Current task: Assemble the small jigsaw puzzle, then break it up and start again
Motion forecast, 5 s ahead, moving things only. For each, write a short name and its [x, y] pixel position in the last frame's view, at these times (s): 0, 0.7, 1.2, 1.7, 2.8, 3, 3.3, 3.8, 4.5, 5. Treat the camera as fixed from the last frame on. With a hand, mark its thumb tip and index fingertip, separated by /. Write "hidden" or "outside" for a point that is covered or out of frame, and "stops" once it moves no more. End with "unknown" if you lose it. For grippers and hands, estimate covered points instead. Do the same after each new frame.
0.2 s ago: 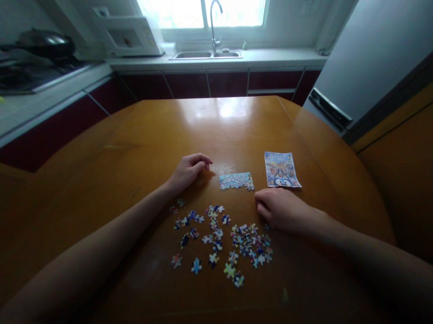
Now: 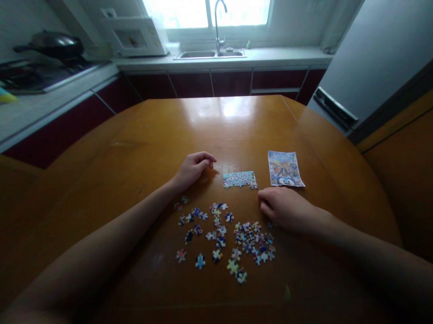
pale yellow-green jigsaw piece: [216, 213] [216, 213] [216, 213] [216, 213] [218, 209] [219, 208] [237, 200] [245, 191] [245, 192] [246, 184]
left hand: [211, 162]/[215, 163] [210, 163]/[216, 163] [210, 164]/[216, 163] [211, 163]/[216, 163] [212, 210]/[216, 216] [216, 207]/[218, 211] [235, 194]/[237, 199] [245, 198]/[242, 187] [244, 198]/[245, 193] [240, 195]/[247, 191]
right hand: [263, 204]/[266, 211] [245, 221]/[245, 226] [242, 259]/[245, 265] [246, 218]/[243, 223] [250, 207]/[248, 211] [251, 206]/[247, 209] [248, 204]/[247, 203] [248, 196]/[252, 191] [247, 196]/[244, 194] [252, 185]/[250, 186]

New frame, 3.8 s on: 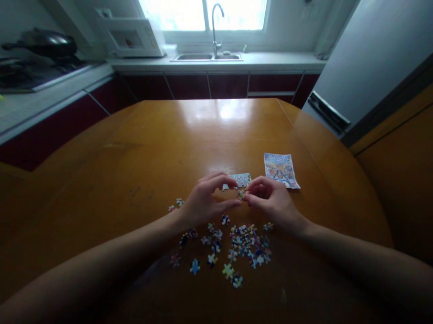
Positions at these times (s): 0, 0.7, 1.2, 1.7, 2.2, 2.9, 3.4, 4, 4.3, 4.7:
left hand: [241, 200]/[238, 190] [240, 200]/[242, 195] [236, 197]/[243, 193] [236, 198]/[243, 195] [237, 198]/[242, 196] [237, 200]/[246, 191] stops
right hand: [244, 198]/[248, 194] [243, 199]/[241, 196] [248, 187]/[247, 188] [246, 188]/[244, 190] [246, 190]/[243, 192] [253, 188]/[243, 192] [258, 185]/[246, 190] [255, 187]/[243, 192] [254, 188]/[244, 194] [258, 183]/[250, 188]

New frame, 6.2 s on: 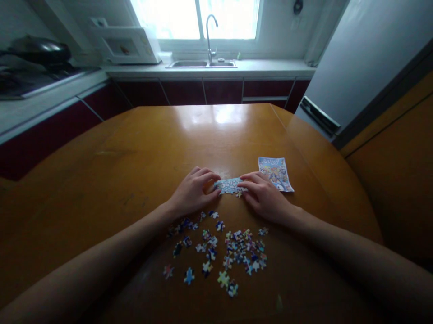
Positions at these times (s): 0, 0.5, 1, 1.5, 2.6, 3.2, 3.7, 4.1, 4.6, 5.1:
pinkish multicolored jigsaw piece: [165, 217] [165, 217] [165, 217] [165, 217] [165, 217] [165, 217] [167, 221] [167, 222] [165, 221] [188, 209]
left hand: [220, 190]/[221, 183] [221, 192]/[224, 186] [216, 181]/[219, 178] [212, 179]/[216, 177] [205, 173]/[209, 174] [174, 203]/[177, 200] [167, 220]/[170, 218] [167, 221]/[170, 220] [167, 222]/[164, 221] [185, 211]/[185, 209]
right hand: [246, 193]/[236, 189] [244, 197]/[236, 193] [250, 192]/[240, 192] [252, 190]/[244, 194] [252, 189]/[247, 191] [252, 194]/[246, 195] [250, 198]/[245, 199] [248, 199]/[244, 201] [249, 199]/[244, 201] [255, 188]/[250, 190]

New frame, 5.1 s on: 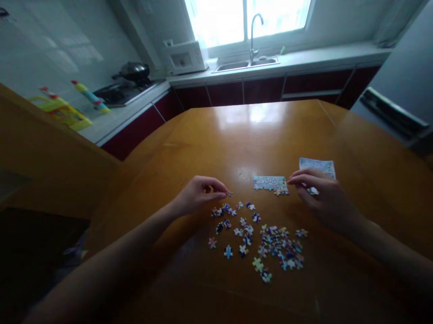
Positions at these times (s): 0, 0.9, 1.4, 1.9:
pinkish multicolored jigsaw piece: [229, 193] [271, 184] [272, 187] [272, 190]
left hand: [227, 195]/[226, 194] [268, 184]/[269, 183] [271, 188]/[272, 188] [270, 189]/[271, 191]
right hand: [296, 185]/[289, 186] [339, 154]/[327, 154] [293, 181]/[284, 182] [284, 190]/[274, 192]

